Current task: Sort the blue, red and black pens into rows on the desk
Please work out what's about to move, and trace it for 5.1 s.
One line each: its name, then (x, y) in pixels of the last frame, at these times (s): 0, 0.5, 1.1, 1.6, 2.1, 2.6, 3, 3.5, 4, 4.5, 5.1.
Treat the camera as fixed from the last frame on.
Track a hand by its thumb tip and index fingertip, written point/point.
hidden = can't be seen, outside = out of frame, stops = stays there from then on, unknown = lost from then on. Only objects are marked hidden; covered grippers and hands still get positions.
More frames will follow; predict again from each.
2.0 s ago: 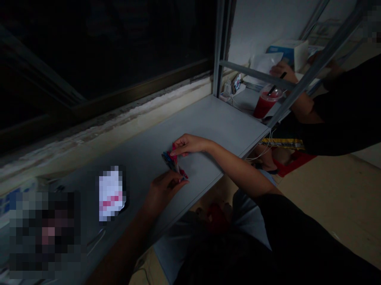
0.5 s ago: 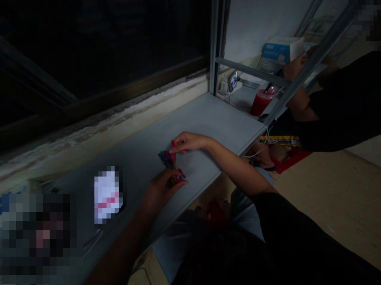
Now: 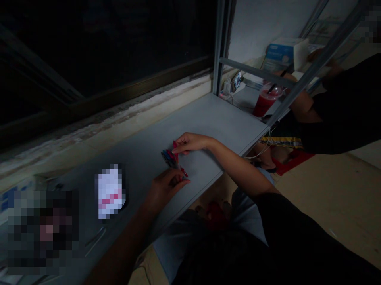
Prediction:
red pen: (177, 161) (177, 161) (180, 158) (188, 151) stops
red pen: (180, 168) (180, 168) (180, 168) (180, 168) (183, 164) (180, 150) (181, 153) (175, 157) (171, 157) (169, 156) (170, 153)
left hand: (187, 179)/(181, 180) (188, 179)/(181, 179) (188, 180)/(185, 173) (182, 173)/(181, 168) (181, 173)/(178, 172) (181, 173)/(176, 169) (173, 168)/(167, 161) (168, 166)/(167, 161) (163, 165)/(167, 162) (158, 162)/(163, 165) (158, 161)/(164, 164)
right hand: (171, 154)/(181, 155) (171, 154)/(182, 154) (172, 148)/(181, 151) (177, 146)/(176, 140) (172, 161)/(165, 155) (170, 144)/(168, 140) (166, 147)/(176, 146) (164, 141)/(181, 153) (164, 145)/(181, 156) (167, 150)/(173, 151) (171, 148)/(172, 145)

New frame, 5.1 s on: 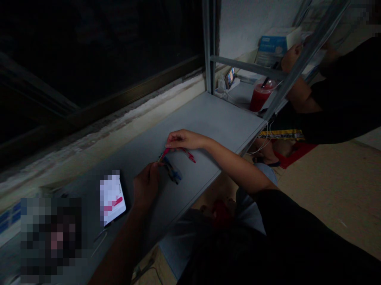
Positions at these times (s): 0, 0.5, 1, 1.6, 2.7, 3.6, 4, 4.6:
red pen: (162, 157) (166, 151) (163, 154) (165, 157) (165, 160) (175, 166) stops
left hand: (156, 165)/(163, 166) (163, 167)/(166, 165) (161, 166)/(166, 164) (160, 166)/(165, 165) (164, 168)/(164, 163) (186, 185)/(182, 180) stops
right hand: (167, 150)/(168, 147) (168, 136)/(168, 131) (166, 138)/(166, 135) (164, 140)/(179, 146) (163, 143)/(178, 149) (164, 154)/(176, 156) stops

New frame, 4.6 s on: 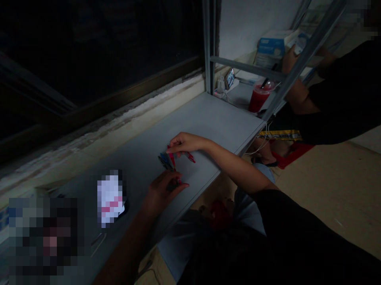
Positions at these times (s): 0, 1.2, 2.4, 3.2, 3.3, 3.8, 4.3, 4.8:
red pen: (174, 167) (175, 166) (181, 154) (186, 153) stops
blue pen: (168, 165) (168, 165) (168, 166) (165, 167) (165, 167) (163, 155) (170, 163) (167, 158)
left hand: (186, 184)/(181, 180) (186, 185)/(182, 181) (178, 174)/(172, 172) (168, 173)/(167, 166) (168, 174)/(167, 166) (164, 168)/(160, 165) (175, 171)/(165, 161) (161, 168)/(167, 168)
right hand: (165, 155)/(175, 155) (165, 155)/(173, 155) (168, 144)/(172, 140) (172, 149)/(172, 145) (172, 149)/(172, 145) (159, 145)/(174, 153) (161, 144)/(180, 149) (163, 149)/(180, 152)

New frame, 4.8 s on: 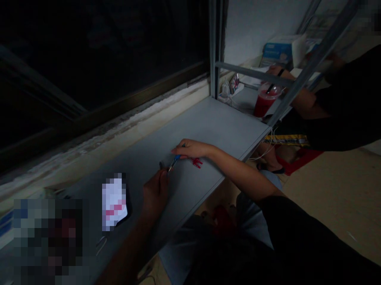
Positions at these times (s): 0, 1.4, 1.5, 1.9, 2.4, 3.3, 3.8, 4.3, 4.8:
blue pen: (172, 165) (174, 153) (174, 152) (174, 153) (170, 163) (171, 160) (172, 164) (177, 163) (179, 164)
left hand: (166, 173)/(172, 172) (170, 171)/(174, 169) (171, 172)/(174, 169) (171, 171)/(173, 167) (170, 170)/(173, 168) (167, 168)/(170, 165) (172, 173)/(172, 165) (179, 180)/(176, 163) (185, 178)/(181, 171)
right hand: (168, 153)/(185, 156) (177, 140)/(175, 131) (177, 138)/(176, 130) (177, 136)/(177, 129) (173, 151)/(176, 145) (171, 145)/(183, 150) (172, 151)/(184, 150) (174, 146)/(176, 145) (174, 150)/(175, 149)

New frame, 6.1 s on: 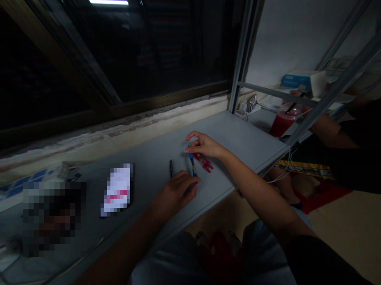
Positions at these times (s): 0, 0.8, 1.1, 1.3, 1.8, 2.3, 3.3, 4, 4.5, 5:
black pen: (171, 172) (171, 172) (171, 172) (171, 172) (171, 172) (171, 177) (179, 165) (181, 167) (181, 165) (182, 159)
left hand: (195, 186)/(201, 183) (194, 182)/(199, 179) (194, 182)/(200, 181) (195, 183)/(200, 182) (195, 182)/(199, 182) (177, 170)/(168, 163) (179, 165)/(177, 159) (185, 167)/(184, 162) (183, 166)/(186, 164) (180, 163)/(183, 167)
right hand: (185, 153)/(188, 142) (182, 158)/(183, 159) (182, 161)/(182, 159) (182, 162)/(181, 160) (182, 162)/(179, 159) (185, 160)/(181, 151) (189, 161)/(185, 156) (179, 153)/(193, 159) (180, 150)/(196, 160) (184, 158)/(186, 151)

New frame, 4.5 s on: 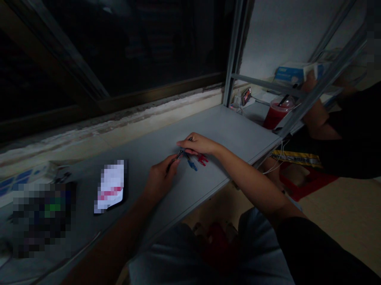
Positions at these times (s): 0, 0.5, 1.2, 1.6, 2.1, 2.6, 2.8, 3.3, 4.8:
black pen: (175, 159) (176, 153) (177, 146) (178, 147) (174, 153) (172, 155) (172, 155) (173, 156) (181, 160)
left hand: (177, 160)/(180, 159) (174, 157)/(178, 162) (176, 158)/(177, 160) (178, 159)/(178, 163) (174, 158)/(177, 160) (174, 158)/(177, 160) (174, 158)/(178, 159) (174, 159)/(177, 160) (195, 181)/(190, 176)
right hand: (173, 144)/(190, 154) (178, 152)/(180, 145) (180, 140)/(180, 133) (182, 132)/(182, 129) (176, 145)/(184, 147) (176, 145)/(184, 147) (177, 144)/(183, 146) (177, 146)/(189, 150) (178, 140)/(187, 147)

